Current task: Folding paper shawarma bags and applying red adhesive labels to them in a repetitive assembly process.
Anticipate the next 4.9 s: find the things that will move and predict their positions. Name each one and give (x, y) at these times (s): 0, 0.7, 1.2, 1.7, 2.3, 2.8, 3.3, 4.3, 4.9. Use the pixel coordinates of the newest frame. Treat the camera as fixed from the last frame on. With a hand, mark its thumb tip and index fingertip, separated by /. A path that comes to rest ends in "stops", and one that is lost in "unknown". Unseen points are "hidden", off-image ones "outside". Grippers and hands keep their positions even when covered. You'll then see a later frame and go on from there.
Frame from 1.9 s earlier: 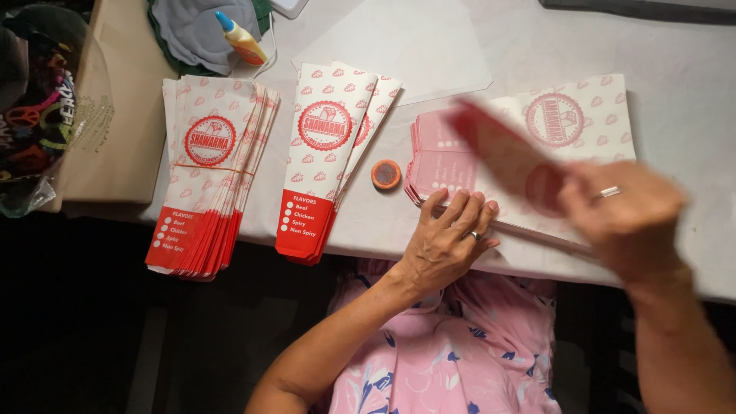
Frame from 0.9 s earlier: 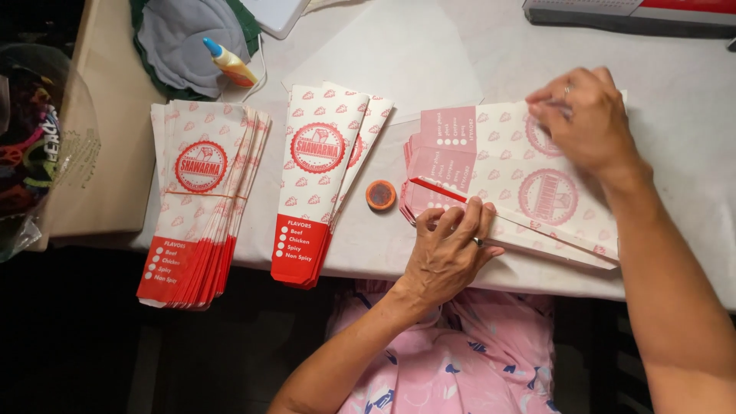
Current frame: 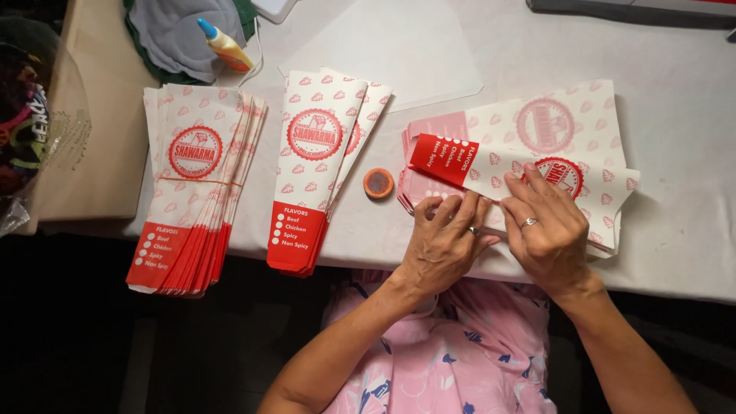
left hand: (498, 234)/(490, 198) (451, 182)/(455, 180) (443, 176)/(450, 180) (435, 176)/(449, 179) (449, 188)/(454, 186) (447, 187)/(441, 192) (459, 190)/(476, 188) (466, 193)/(467, 193) (474, 197)/(490, 191)
right hand: (501, 200)/(505, 202) (505, 199)/(505, 202) (551, 218)/(545, 219) (568, 225)/(551, 223) (558, 227)/(560, 226) (584, 231)/(579, 235) (583, 229)/(577, 233) (595, 237)/(592, 243) (611, 251)/(566, 233)

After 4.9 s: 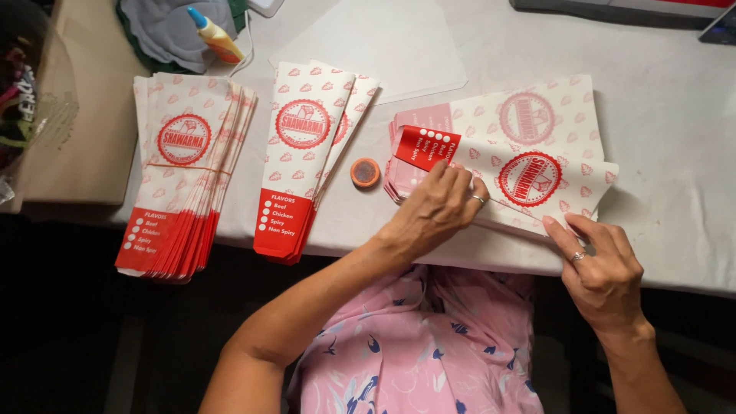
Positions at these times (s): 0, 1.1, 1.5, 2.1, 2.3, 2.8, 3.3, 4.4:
red and white shawarma paper bag: (508, 178) (502, 160) (509, 164) (505, 175) stops
small round orange cap: (365, 173) (416, 139) (404, 134) (566, 159) (434, 134) (596, 158) (477, 139) (637, 183)
left hand: (459, 187)/(474, 181) (513, 262)/(498, 207) (503, 267)/(497, 216) (504, 274)/(515, 192) (499, 272)/(506, 205) (499, 272)/(517, 197) (497, 272)/(513, 198) (467, 212)/(521, 190)
right hand: (591, 240)/(547, 222) (421, 154)/(407, 133) (402, 147)/(397, 126) (558, 171)/(563, 153) (429, 145)/(427, 132) (585, 172)/(589, 157) (473, 154)/(469, 138) (631, 188)/(647, 170)

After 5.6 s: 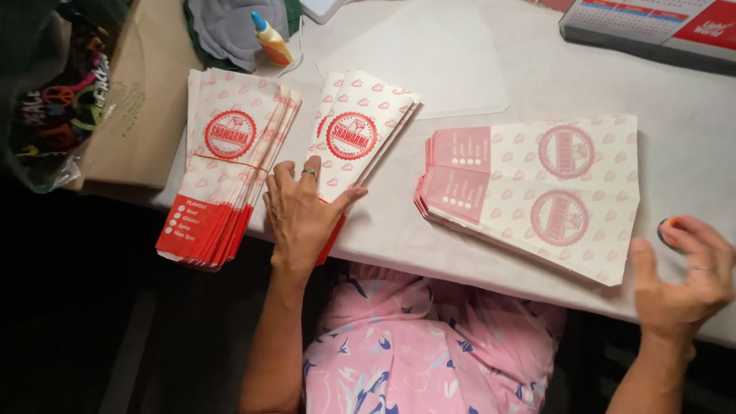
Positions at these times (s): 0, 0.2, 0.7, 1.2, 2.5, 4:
left hand: (363, 190)/(317, 161) (350, 196)/(313, 157) (432, 224)/(437, 157) (436, 216)/(441, 160) (441, 213)/(434, 178) (440, 217)/(429, 191)
right hand: (645, 235)/(665, 228) (566, 245)/(576, 231) (582, 283)/(638, 235) (580, 283)/(625, 239) (587, 285)/(623, 257) (585, 272)/(597, 271)

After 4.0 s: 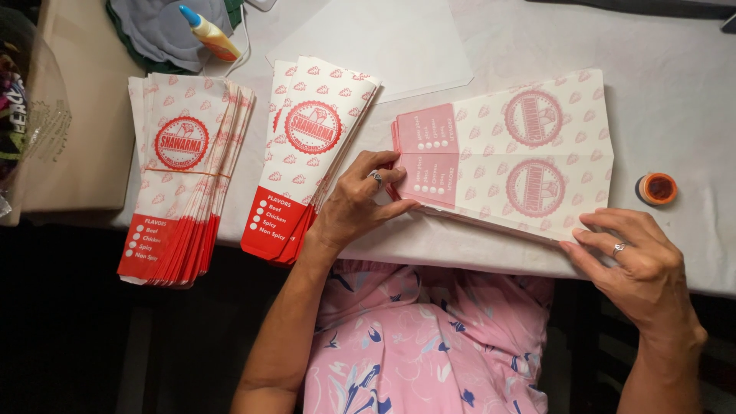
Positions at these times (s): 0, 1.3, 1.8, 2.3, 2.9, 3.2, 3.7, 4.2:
left hand: (415, 201)/(399, 175) (417, 200)/(401, 174) (416, 200)/(401, 176) (416, 198)/(400, 178) (419, 193)/(401, 175) (416, 184)/(402, 175) (431, 197)/(428, 182) (425, 183)/(424, 183)
right hand: (566, 239)/(577, 237) (492, 216)/(499, 209) (495, 214)/(499, 210) (499, 211)/(499, 209) (501, 205)/(505, 207) (489, 210)/(499, 207) (493, 202)/(503, 207) (470, 201)/(477, 200)

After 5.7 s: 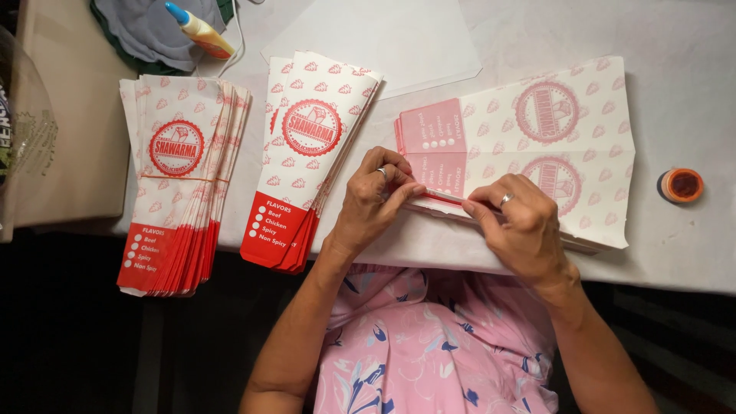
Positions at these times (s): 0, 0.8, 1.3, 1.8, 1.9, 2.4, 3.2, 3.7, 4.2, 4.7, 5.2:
left hand: (421, 183)/(409, 188) (420, 189)/(413, 189) (422, 184)/(407, 192) (424, 182)/(407, 190) (423, 181)/(406, 188) (443, 205)/(437, 214) (470, 268)/(493, 206) (479, 282)/(511, 210) (479, 278)/(513, 208) stops
right hand: (467, 200)/(472, 201) (466, 202)/(475, 206) (467, 199)/(476, 201) (469, 199)/(471, 193) (468, 200)/(470, 194) (470, 201)/(481, 197) (507, 207)/(530, 210) (535, 218)/(546, 213) (558, 215)/(569, 221) (569, 216)/(589, 223) (655, 222)/(661, 222)

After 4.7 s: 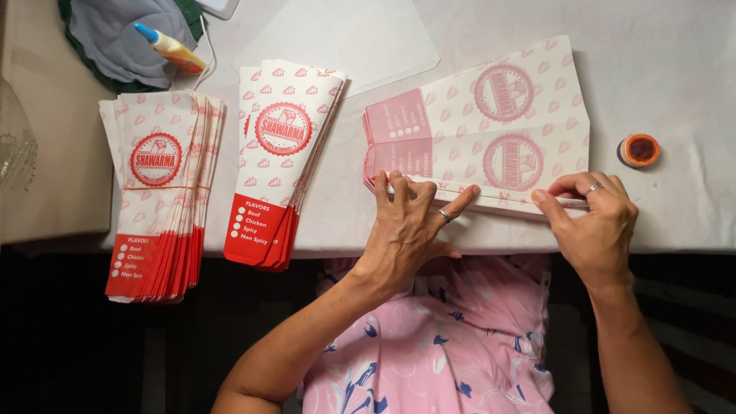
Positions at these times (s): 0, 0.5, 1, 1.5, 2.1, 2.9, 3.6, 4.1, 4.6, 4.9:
small round orange cap: (638, 151) (638, 151) (509, 196) (496, 199) (522, 200) (457, 188) (438, 181) (361, 163) (372, 163) (375, 169)
left hand: (460, 257)/(479, 186) (459, 255)/(478, 187) (457, 255)/(478, 188) (456, 250)/(476, 189) (457, 254)/(476, 189) (456, 252)/(427, 170) (462, 199)/(456, 183) (368, 167)/(363, 156) (376, 171)/(375, 162) (384, 174)/(380, 162)
right hand: (537, 190)/(556, 195) (619, 188)/(623, 187) (493, 208)/(500, 194) (482, 208)/(492, 194) (514, 209)/(519, 192) (447, 200)/(458, 166) (473, 202)/(479, 196) (483, 200)/(486, 201) stops

